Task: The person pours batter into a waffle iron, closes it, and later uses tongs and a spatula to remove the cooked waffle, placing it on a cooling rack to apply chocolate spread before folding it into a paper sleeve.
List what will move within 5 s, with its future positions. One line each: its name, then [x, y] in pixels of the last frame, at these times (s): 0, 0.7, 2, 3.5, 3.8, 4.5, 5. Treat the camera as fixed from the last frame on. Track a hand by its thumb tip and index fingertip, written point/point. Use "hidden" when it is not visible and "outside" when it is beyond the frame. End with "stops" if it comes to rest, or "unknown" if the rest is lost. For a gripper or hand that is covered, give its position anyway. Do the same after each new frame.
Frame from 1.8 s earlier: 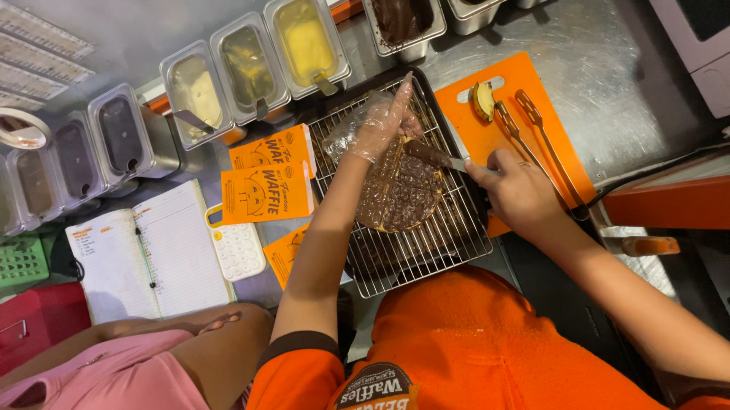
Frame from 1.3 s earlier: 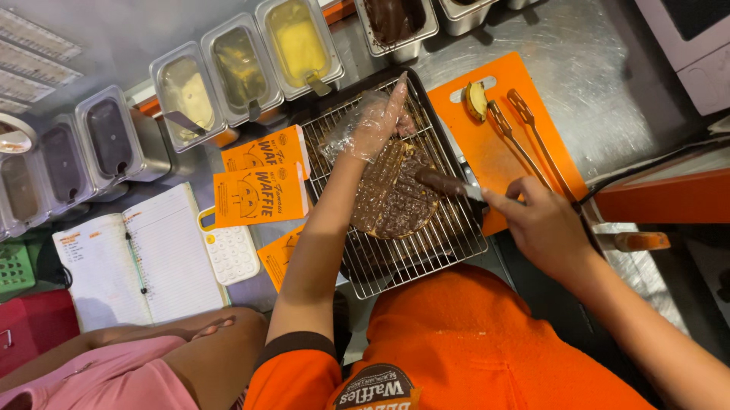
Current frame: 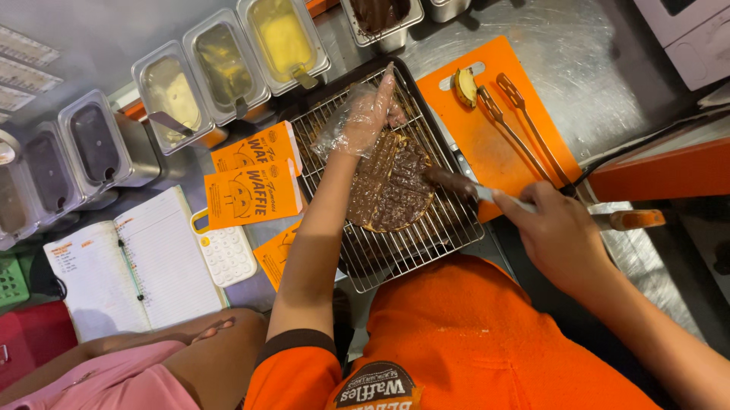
chocolate-spread waffle: [390, 182] [392, 184] [395, 196] [394, 198] [396, 207] [412, 209] [413, 216]
chocolate-coated spatula: [468, 188] [472, 207] [464, 175] [482, 227] [478, 227] [509, 183] [411, 10]
left hand: [390, 74]/[401, 117] [392, 77]/[401, 120] [393, 79]/[402, 121] [356, 154]/[347, 173] [385, 184]/[383, 170] [409, 219]/[417, 202] [433, 225]/[440, 189]
right hand: [521, 220]/[496, 198] [528, 238]/[500, 213] [506, 197]/[485, 179] [536, 257]/[506, 232] [536, 259]/[505, 232] [566, 220]/[543, 194] [459, 27]/[445, 18]

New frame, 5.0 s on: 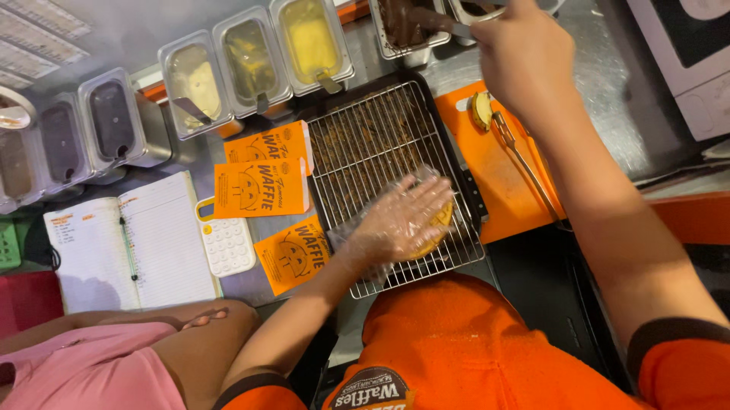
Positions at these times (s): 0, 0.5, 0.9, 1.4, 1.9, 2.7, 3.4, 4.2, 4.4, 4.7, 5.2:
chocolate-spread waffle: [424, 222] [427, 194] [417, 198] [423, 187] [416, 185] [394, 203] [399, 233] [408, 237] [409, 237] [410, 234] [382, 181]
slotted metal tongs: [522, 159] [522, 159] [522, 159] [529, 166] [504, 204] [470, 243] [451, 249] [459, 237] [459, 237] [460, 237] [477, 224]
left hand: [443, 232]/[454, 198] [446, 204]/[440, 163] [418, 200]/[425, 162] [437, 215]/[441, 173] [422, 189]/[394, 156] [404, 214]/[405, 187] [414, 256]/[417, 216] [419, 260]/[425, 219] [422, 263]/[428, 218] [422, 256]/[429, 216] [353, 163]/[362, 155]
right hand: [492, 45]/[479, 35] [431, 52]/[442, 24] [522, 168]/[548, 126] [521, 175]/[536, 144] [502, 196]/[501, 169] [490, 255]/[480, 218] [499, 249]/[479, 222] [534, 239]/[504, 210] [533, 239]/[504, 209] [532, 241]/[504, 210] [510, 238]/[492, 198]

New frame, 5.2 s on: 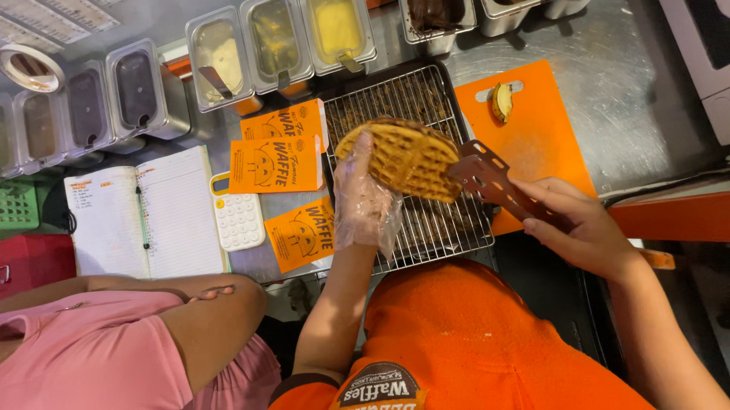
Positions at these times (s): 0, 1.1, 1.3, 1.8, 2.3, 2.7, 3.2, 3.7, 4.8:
chocolate-spread waffle: [401, 158] [411, 171] [406, 175] [430, 173] [442, 181] [447, 196] [430, 213] [422, 219] hidden
slotted metal tongs: [508, 191] [444, 194] [439, 196] [460, 197] [470, 201] [477, 214] [460, 232] [452, 241] [464, 203]
orange paper waffle sleeve: [302, 233] [302, 233] [303, 239] [273, 235] [333, 229] [327, 212] [323, 210] [320, 197] [317, 222]
left hand: [374, 137]/[382, 132] [308, 219]/[303, 203] [301, 220]/[301, 212] [263, 202]/[263, 206] [332, 187]/[337, 182] [390, 224]/[354, 211] [381, 218]/[367, 215] [372, 206]/[370, 219] [373, 209]/[363, 207]
right hand: [527, 224]/[512, 183] [469, 213]/[472, 199] [463, 215]/[465, 200] [482, 218]/[486, 203] [494, 220]/[496, 206] [501, 233]/[503, 218] [487, 252]/[488, 236] [478, 259]/[475, 244] [494, 217]/[487, 198]

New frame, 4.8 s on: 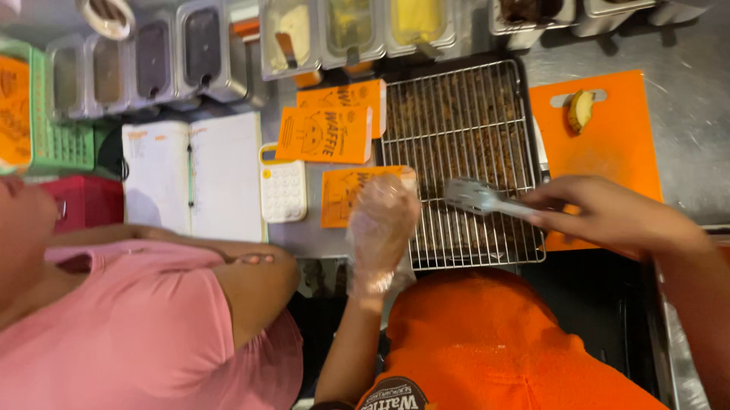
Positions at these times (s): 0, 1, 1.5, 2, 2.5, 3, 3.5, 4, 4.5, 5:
slotted metal tongs: [497, 204] outside outside outside outside outside outside outside outside outside
left hand: [406, 197]/[396, 194] outside outside outside outside outside outside outside outside outside
right hand: [528, 220]/[522, 203] outside outside unknown

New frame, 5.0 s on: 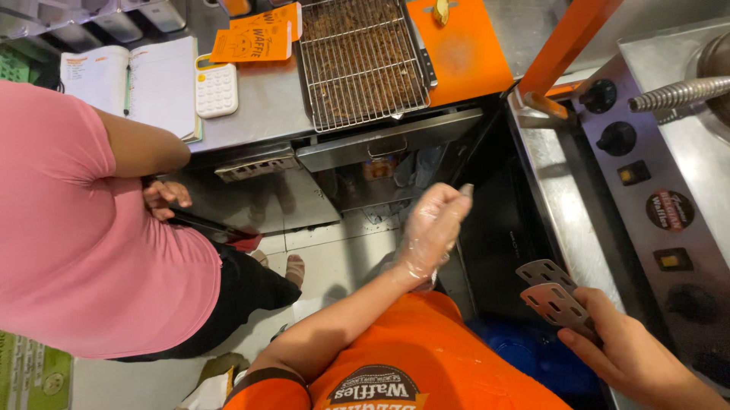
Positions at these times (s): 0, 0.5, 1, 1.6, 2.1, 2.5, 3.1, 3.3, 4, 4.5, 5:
slotted metal tongs: [567, 310] [558, 300] [585, 291] [589, 282] [582, 278] [585, 277] [601, 276] [595, 276] [587, 275] [579, 278] [567, 294]
left hand: [462, 199]/[458, 209] [504, 240]/[500, 244] [521, 287]/[488, 284] [501, 261]/[496, 267] [511, 271]/[504, 262] [507, 263]/[475, 260] [505, 259]/[517, 246] [511, 257]/[526, 246] [489, 238]/[490, 232] [485, 264]/[481, 264] [499, 259]/[506, 257]
right hand: [563, 333]/[575, 299] [556, 328]/[562, 291] [582, 321]/[601, 286] [592, 313]/[609, 280] [584, 309]/[604, 278] [591, 305]/[607, 276] [606, 303]/[622, 273] [601, 308]/[617, 278] [592, 308]/[612, 271] [584, 310]/[600, 274] [576, 328]/[587, 295]

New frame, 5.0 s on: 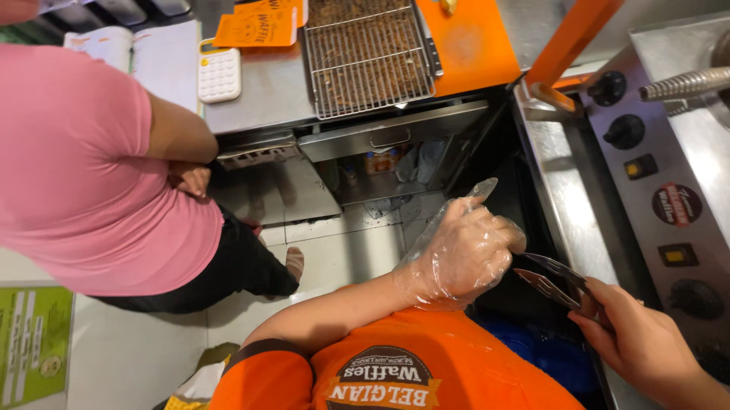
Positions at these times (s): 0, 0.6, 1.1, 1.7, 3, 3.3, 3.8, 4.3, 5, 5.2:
slotted metal tongs: [567, 290] [572, 291] [566, 289] [579, 279] hidden hidden hidden outside outside outside
left hand: [505, 250]/[512, 249] [504, 261]/[500, 258] [501, 264]/[504, 266] [514, 266]/[524, 262] outside outside outside outside outside outside
right hand: [575, 324]/[587, 292] [580, 325]/[592, 286] [570, 323]/[583, 277] [583, 314]/[593, 261] outside outside outside outside outside outside

